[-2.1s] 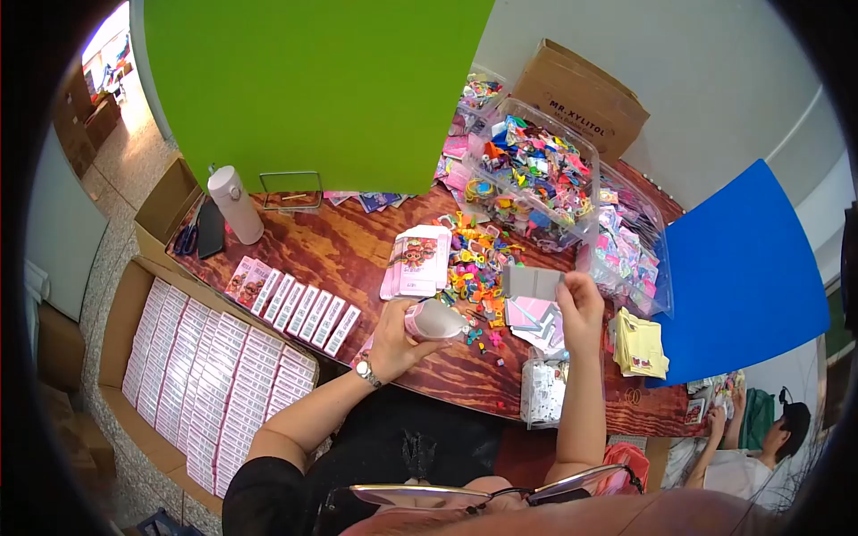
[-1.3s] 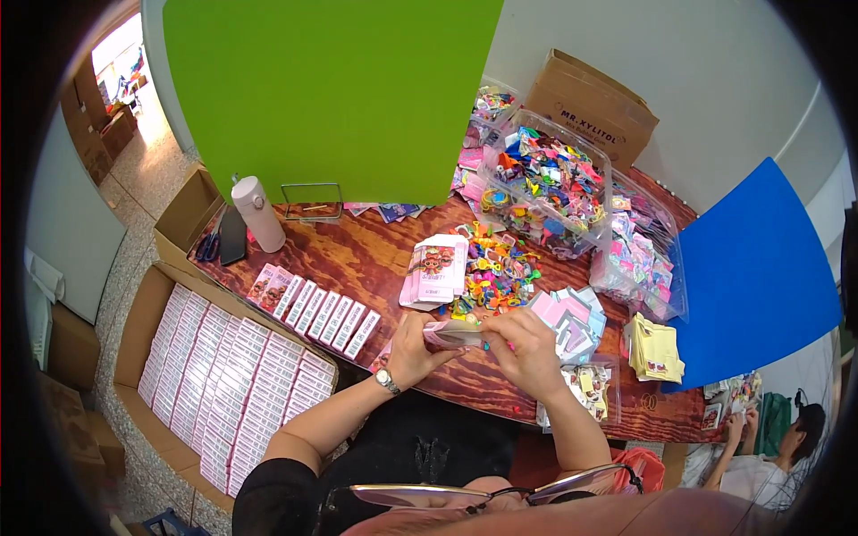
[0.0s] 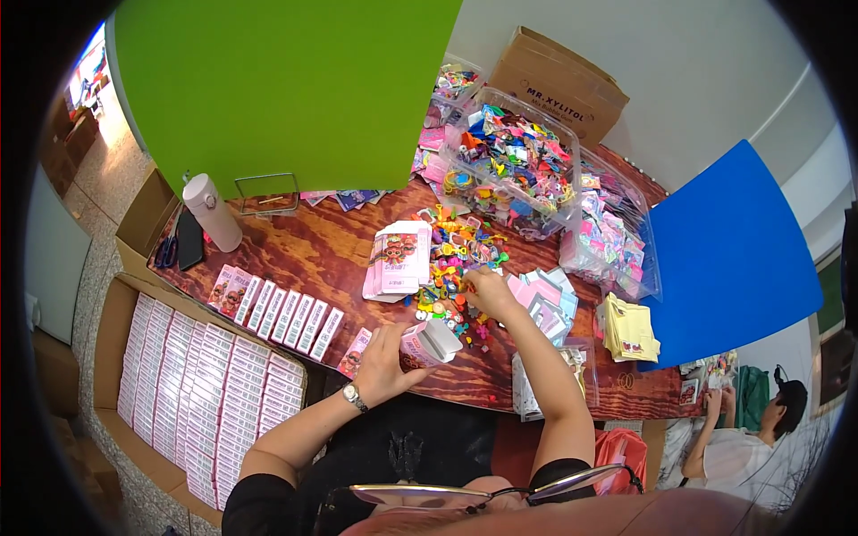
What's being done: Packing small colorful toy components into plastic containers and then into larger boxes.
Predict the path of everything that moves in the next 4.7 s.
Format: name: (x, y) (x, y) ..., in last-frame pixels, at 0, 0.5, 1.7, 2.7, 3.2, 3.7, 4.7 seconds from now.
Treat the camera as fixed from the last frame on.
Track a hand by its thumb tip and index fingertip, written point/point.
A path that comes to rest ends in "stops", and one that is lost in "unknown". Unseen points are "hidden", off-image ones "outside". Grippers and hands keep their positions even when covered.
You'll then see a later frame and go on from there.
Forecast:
small pink toy box: (428, 344) (421, 331) (454, 346) (471, 360) (466, 362) stops
left hand: (429, 369)/(410, 324) (428, 359)/(404, 316) (453, 373)/(441, 322) (467, 384)/(459, 340) (464, 386)/(457, 338) stops
right hand: (466, 294)/(467, 283) (477, 274)/(476, 270) (553, 349)/(554, 340) (525, 356)/(529, 345) (516, 365)/(521, 351) (561, 365)/(570, 363) (503, 367)/(507, 351)

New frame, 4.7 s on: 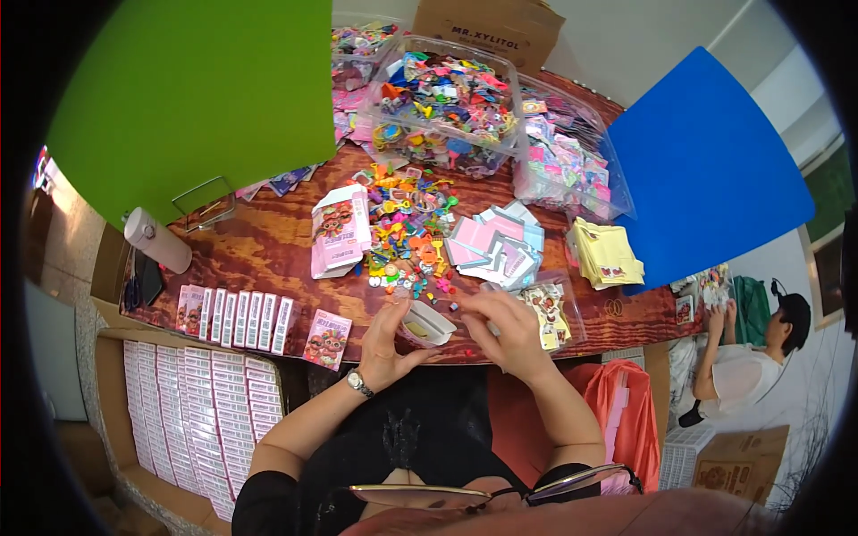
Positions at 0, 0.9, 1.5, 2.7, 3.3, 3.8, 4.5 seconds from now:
small pink toy box: (424, 326) (413, 338) (411, 331) (391, 329) (376, 338) (319, 319) (316, 321)
small pink toy box: (327, 339) (327, 339) (327, 339) (327, 339) (318, 325) (307, 316) (302, 318)
left hand: (432, 351)/(406, 299) (431, 359)/(405, 324) (424, 351)/(395, 293) (401, 352)/(362, 298) (332, 360)/(338, 334) (303, 352)/(301, 333) (179, 297)/(189, 309)
right hand: (464, 320)/(463, 302) (434, 344)/(430, 335) (429, 332)/(422, 316) (396, 347)/(390, 310) (397, 329)/(381, 319) (336, 317)/(320, 294) (322, 329)/(327, 288)

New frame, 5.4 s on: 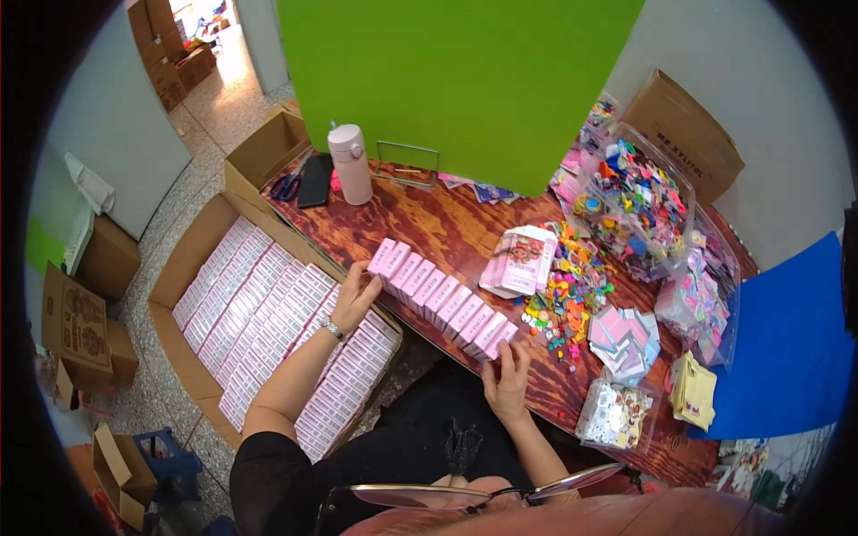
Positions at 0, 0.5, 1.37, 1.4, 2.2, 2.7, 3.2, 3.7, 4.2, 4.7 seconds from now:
small pink toy box: (500, 340) (498, 338) (508, 332) (509, 332) (291, 243) (295, 266) hidden hidden hidden hidden
row of pink toy boxes: (436, 295) (436, 295) (448, 298) (450, 299) (254, 284) (267, 297) (276, 293) (269, 292) (278, 280) (278, 280)
left hand: (379, 277)/(377, 262) (392, 261)/(380, 253) (397, 292)/(384, 267) (403, 292)/(389, 266) (230, 306)/(227, 313) (260, 313)/(245, 326) (269, 316)/(238, 328) (265, 320)/(237, 330) (252, 320)/(224, 319) (260, 297)/(242, 285)
right hand: (486, 363)/(501, 340) (484, 362)/(510, 336) (479, 348)/(503, 321) (485, 347)/(511, 322) (279, 247)/(282, 222) (285, 273)/(290, 244) (295, 277)/(299, 256) (310, 288)/(296, 266) (503, 293)/(514, 261) (516, 304)/(516, 285)

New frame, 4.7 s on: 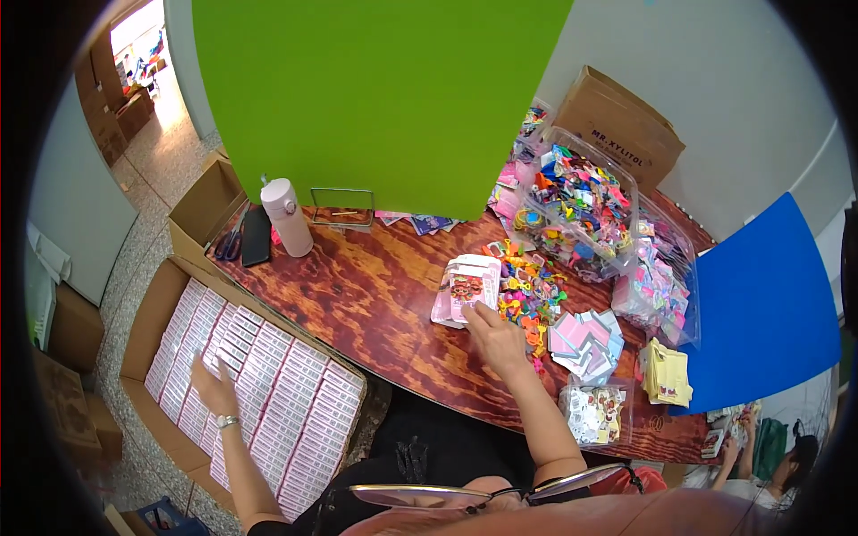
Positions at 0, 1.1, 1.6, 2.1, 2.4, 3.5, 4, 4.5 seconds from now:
small pink toy box: (468, 293) (504, 370) (499, 371) (496, 370) (492, 373) (485, 376) (488, 360) (497, 353)
pink card with gray edge: hidden hidden hidden hidden hidden (577, 334) (570, 329) (549, 341)
left hand: (224, 359)/(205, 349) (488, 381)/(492, 350) (488, 387)/(494, 360) (488, 386)/(490, 352) (485, 389)/(485, 348) (495, 401)/(482, 341) (492, 384)/(475, 348) (499, 373)/(481, 339)
right hand: (473, 331)/(470, 313) (493, 388)/(499, 367) (516, 369)/(506, 361) (504, 376)/(500, 362) (500, 377)/(501, 364) (506, 372)/(508, 352) (575, 339)/(590, 329) (572, 338)/(571, 333)

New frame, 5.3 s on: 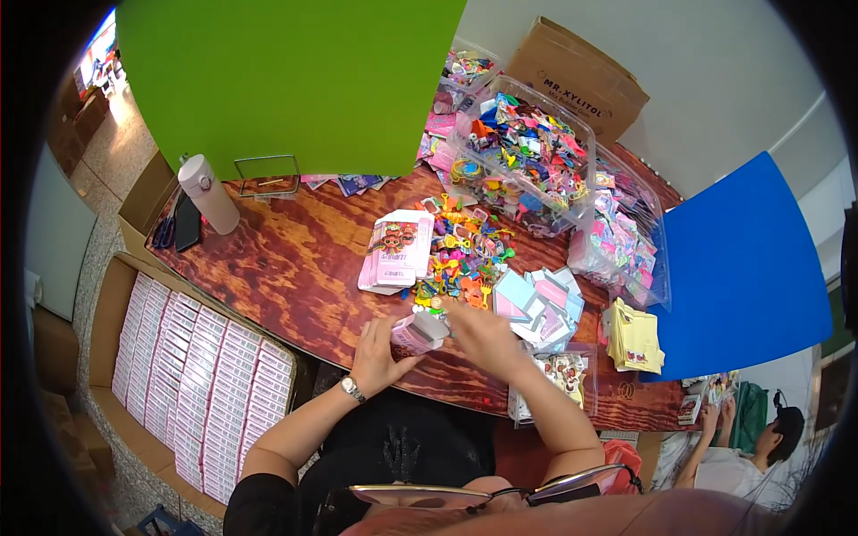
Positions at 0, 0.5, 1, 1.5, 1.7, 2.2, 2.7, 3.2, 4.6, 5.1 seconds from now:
small pink toy box: (418, 334) (416, 332) (417, 324) (422, 324) (417, 325) (421, 323) (423, 321) (436, 332) (448, 342) (452, 344)
left hand: (418, 355)/(401, 317) (419, 355)/(400, 313) (423, 350)/(403, 308) (425, 350)/(404, 309) (423, 350)/(401, 307) (427, 349)/(406, 309) (428, 348)/(406, 307) (436, 356)/(426, 304) (447, 368)/(443, 315) (448, 368)/(446, 316)
right hand: (453, 321)/(447, 303) (457, 282)/(457, 270) (470, 276)/(467, 268) (474, 287)/(471, 282) (476, 291)/(472, 287) (482, 286)/(478, 276) (473, 292)/(472, 281) (515, 331)/(512, 305) (576, 374)/(585, 377) (568, 382)/(566, 371)

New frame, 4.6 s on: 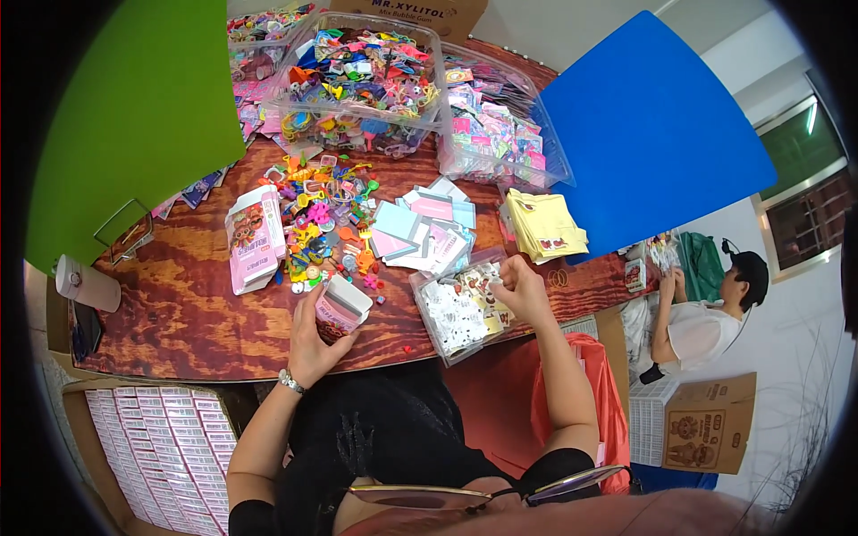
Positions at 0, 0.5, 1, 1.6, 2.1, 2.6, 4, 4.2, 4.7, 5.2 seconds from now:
small pink toy box: (341, 308) (345, 308) (348, 311) (450, 342) (402, 308) (374, 300) (332, 319) stops
small printed sticker: hidden hidden (485, 284) (454, 294) (411, 292) hidden hidden hidden hidden hidden
left hand: (354, 334)/(322, 283) (355, 333)/(325, 283) (358, 338)/(328, 286) (439, 374)/(447, 304) (407, 335)/(385, 281) (390, 327)/(346, 273) (356, 336)/(312, 287) (354, 335)/(312, 287) (346, 335)/(310, 292) (339, 338)/(311, 295)
right hand: (492, 283)/(503, 282) (490, 292)/(484, 280) (484, 276)/(479, 279) (466, 282)/(462, 281) (420, 305)/(414, 294) (397, 301)/(389, 278) (347, 311)/(339, 297) (348, 310)/(335, 296) (344, 321)/(327, 308) (335, 318)/(326, 307)

